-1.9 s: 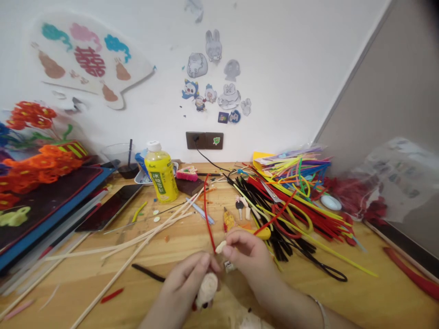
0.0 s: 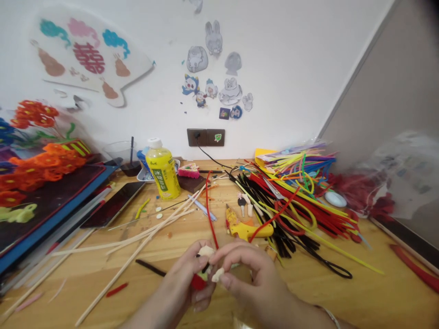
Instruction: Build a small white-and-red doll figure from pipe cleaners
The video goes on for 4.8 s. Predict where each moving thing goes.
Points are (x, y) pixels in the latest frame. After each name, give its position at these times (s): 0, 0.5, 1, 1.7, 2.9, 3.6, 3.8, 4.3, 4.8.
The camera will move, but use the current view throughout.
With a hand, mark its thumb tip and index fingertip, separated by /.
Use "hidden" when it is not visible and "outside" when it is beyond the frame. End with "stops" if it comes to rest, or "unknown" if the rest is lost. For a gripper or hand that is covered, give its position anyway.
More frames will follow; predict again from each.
cream doll head with red cap: (202, 267) (203, 267) (203, 265) (205, 267) (208, 266) (207, 262) (208, 265) (208, 256) (210, 251)
small cream pipe cleaner ear piece: (217, 275) (215, 282) (217, 278) (220, 262) (219, 267) (218, 262) (218, 263) (219, 251) (222, 249)
left hand: (214, 252)/(212, 261) (215, 255)/(210, 255) (214, 254)/(211, 254) (208, 253)/(204, 248) (207, 253)/(212, 254) (211, 250)/(208, 248) (210, 255)/(211, 252) (200, 243)/(205, 237) (217, 265)/(216, 235)
right hand: (219, 278)/(219, 280) (217, 283)/(216, 287) (217, 279)/(219, 283) (219, 265)/(224, 265) (218, 269)/(223, 271) (222, 252)/(224, 266) (229, 241)/(226, 249) (216, 265)/(220, 252) (218, 258)/(222, 253)

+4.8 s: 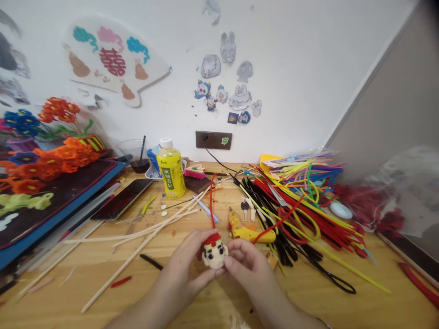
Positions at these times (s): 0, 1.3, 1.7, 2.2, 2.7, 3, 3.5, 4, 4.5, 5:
cream doll head with red cap: (213, 251) (217, 258) (218, 259) (217, 254) (216, 251) (216, 253) (216, 251) (216, 253) (226, 251) (226, 253)
small cream pipe cleaner ear piece: (225, 250) (228, 257) (229, 259) (228, 255) (227, 251) (227, 253) (227, 251) hidden hidden hidden
left hand: (219, 266)/(219, 236) (219, 273)/(219, 241) (220, 272)/(221, 243) (216, 269)/(219, 239) (216, 264)/(217, 236) (215, 266)/(217, 237) (217, 267)/(219, 236) (218, 267)/(222, 234) (216, 254)/(219, 263) (218, 255)/(217, 272)
right hand: (221, 258)/(224, 254) (226, 253)/(230, 263) (228, 256)/(231, 265) (240, 257)/(233, 264) (241, 232)/(241, 249) (226, 248)/(230, 264) (229, 244)/(230, 262) (219, 278)/(214, 233) (224, 269)/(219, 238) (225, 268)/(220, 241)

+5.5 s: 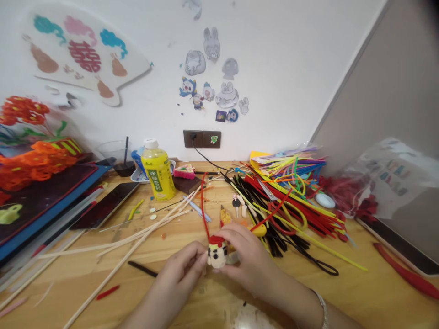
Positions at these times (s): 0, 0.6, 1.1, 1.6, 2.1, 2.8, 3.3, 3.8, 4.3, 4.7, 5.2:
cream doll head with red cap: (217, 252) (211, 256) (209, 252) (208, 257) (205, 253) (206, 256) (208, 253) (207, 254) (193, 239) (186, 234) (193, 240)
left hand: (209, 254)/(208, 269) (214, 266)/(209, 233) (210, 268)/(206, 238) (208, 267)/(207, 242) (208, 264)/(204, 240) (209, 268)/(204, 243) (210, 264)/(206, 245) (209, 266)/(207, 245) (197, 247)/(195, 226) (190, 241)/(190, 221) (200, 248)/(197, 229)
right hand: (216, 265)/(211, 241) (225, 269)/(206, 234) (222, 246)/(225, 259) (221, 250)/(224, 268) (224, 247)/(225, 267) (219, 252)/(220, 273) (218, 251)/(216, 269) (216, 253)/(214, 272) (238, 244)/(233, 245) (213, 268)/(205, 268) (209, 268)/(209, 272)

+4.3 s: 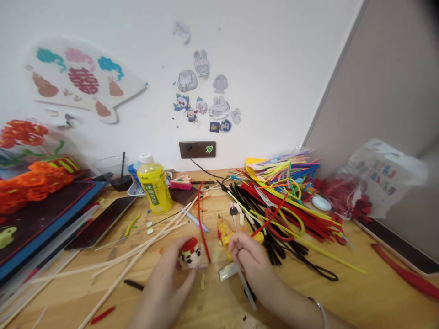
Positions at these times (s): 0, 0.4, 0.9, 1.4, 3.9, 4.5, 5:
cream doll head with red cap: (191, 252) (184, 247) (190, 253) (199, 267) (198, 253) (174, 232) (162, 227)
left hand: (195, 260)/(192, 238) (188, 254)/(187, 233) (198, 261)/(195, 241) (205, 273)/(203, 255) (200, 262)/(201, 241) (179, 240)/(178, 223) (171, 230)/(166, 216)
right hand: (235, 255)/(230, 256) (211, 281)/(203, 282) (208, 282)/(208, 285) (217, 272)/(211, 278) unknown

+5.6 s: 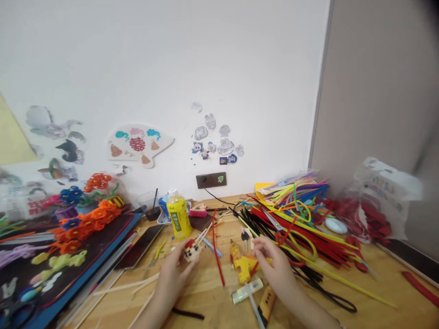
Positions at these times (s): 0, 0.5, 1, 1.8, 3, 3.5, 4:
cream doll head with red cap: (191, 250) (231, 278) (231, 279) (228, 278) (230, 285) (222, 281) (205, 275)
left hand: (197, 256)/(193, 241) (228, 294)/(224, 265) (221, 282)/(224, 293) (223, 289)/(224, 264) (230, 294)/(232, 272) (223, 289)/(224, 268) (196, 261)/(198, 261)
right hand: (255, 249)/(251, 245) (229, 289)/(225, 265) (228, 287)/(225, 264) (228, 290)/(222, 265) (227, 290)/(223, 278) (231, 280)/(226, 265) (266, 233)/(266, 238)

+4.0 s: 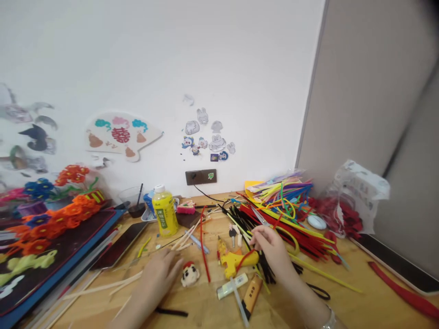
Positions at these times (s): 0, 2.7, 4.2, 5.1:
blue pipe cleaner: hidden hidden (194, 278) (162, 287)
right hand: (252, 231)/(252, 235) (277, 191)/(276, 187) (234, 253)/(224, 255) (261, 297)/(256, 295)

